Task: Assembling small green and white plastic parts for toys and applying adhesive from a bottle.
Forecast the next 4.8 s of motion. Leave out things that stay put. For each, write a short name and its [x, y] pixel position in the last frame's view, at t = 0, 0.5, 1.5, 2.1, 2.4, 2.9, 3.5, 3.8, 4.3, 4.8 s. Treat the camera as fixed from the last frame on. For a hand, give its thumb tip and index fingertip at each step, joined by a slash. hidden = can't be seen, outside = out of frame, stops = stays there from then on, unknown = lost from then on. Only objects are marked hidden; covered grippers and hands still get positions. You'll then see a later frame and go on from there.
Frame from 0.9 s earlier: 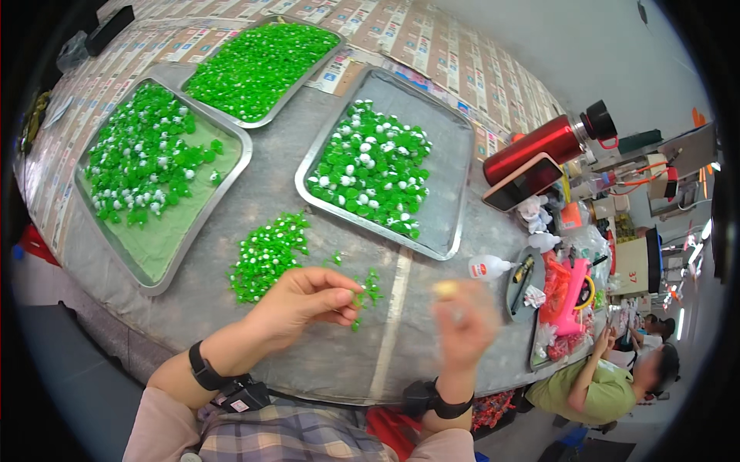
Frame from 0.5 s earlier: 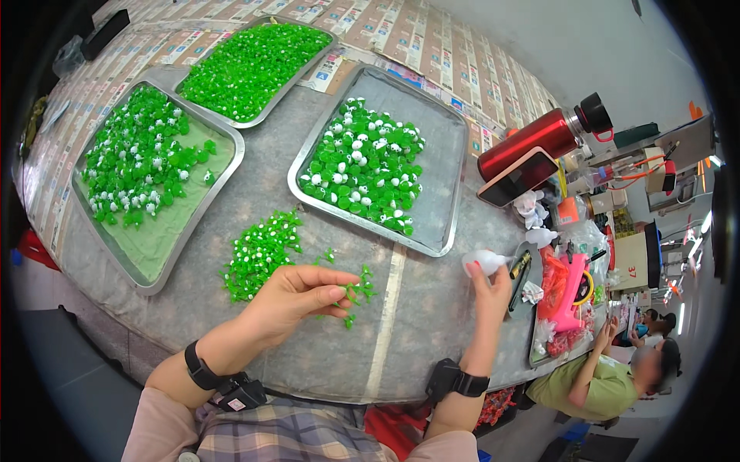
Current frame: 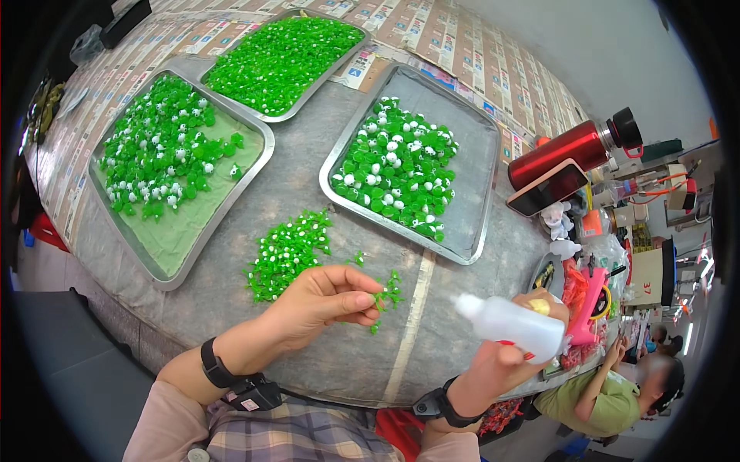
translucent white glue bottle: [512, 326] [466, 338] [471, 334] [528, 276] [508, 272] stops
small green plastic sprig: [378, 300] [380, 297] [378, 297] [373, 293] [375, 290] [372, 285] [377, 293] stops
white panda figure on green base: hidden hidden hidden hidden hidden [439, 225] [389, 295] [395, 295] [392, 296] [399, 292]
left hand: [368, 296]/[376, 291] [368, 294]/[371, 292] [367, 295]/[367, 287] [365, 295]/[367, 285] [364, 290]/[367, 282] [363, 286]/[364, 279] [365, 290]/[368, 285] stops
right hand: [502, 364]/[532, 307] [427, 371]/[489, 317] [451, 364]/[491, 316] [524, 288]/[542, 268] [517, 272]/[538, 262] [442, 231]/[444, 221] [391, 301]/[391, 282] [397, 302]/[401, 285] [403, 294]/[401, 281] [401, 302]/[403, 280]

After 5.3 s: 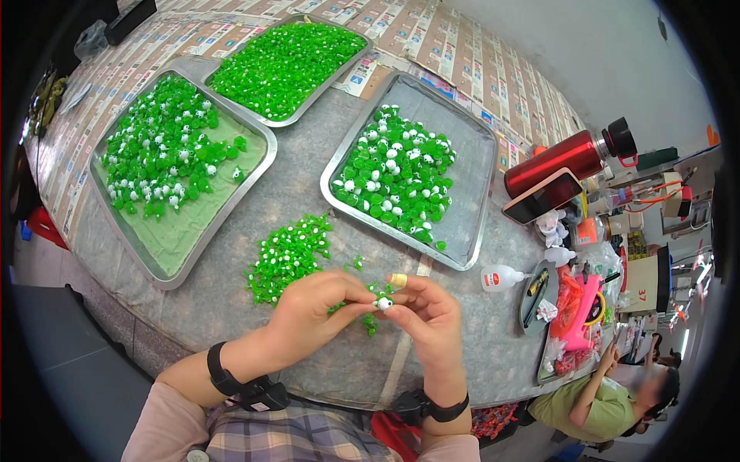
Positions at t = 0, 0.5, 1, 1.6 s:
small green plastic sprig: [375, 304] [369, 288] hidden hidden
white panda figure on green base: [384, 304] [378, 286] hidden hidden
left hand: [367, 307]/[366, 298] [358, 287]/[357, 284] [341, 276]/[351, 262] [354, 280]/[360, 280]
right hand: [388, 309]/[388, 287] [403, 298]/[399, 282] [405, 310]/[410, 302] [537, 285]/[553, 279]

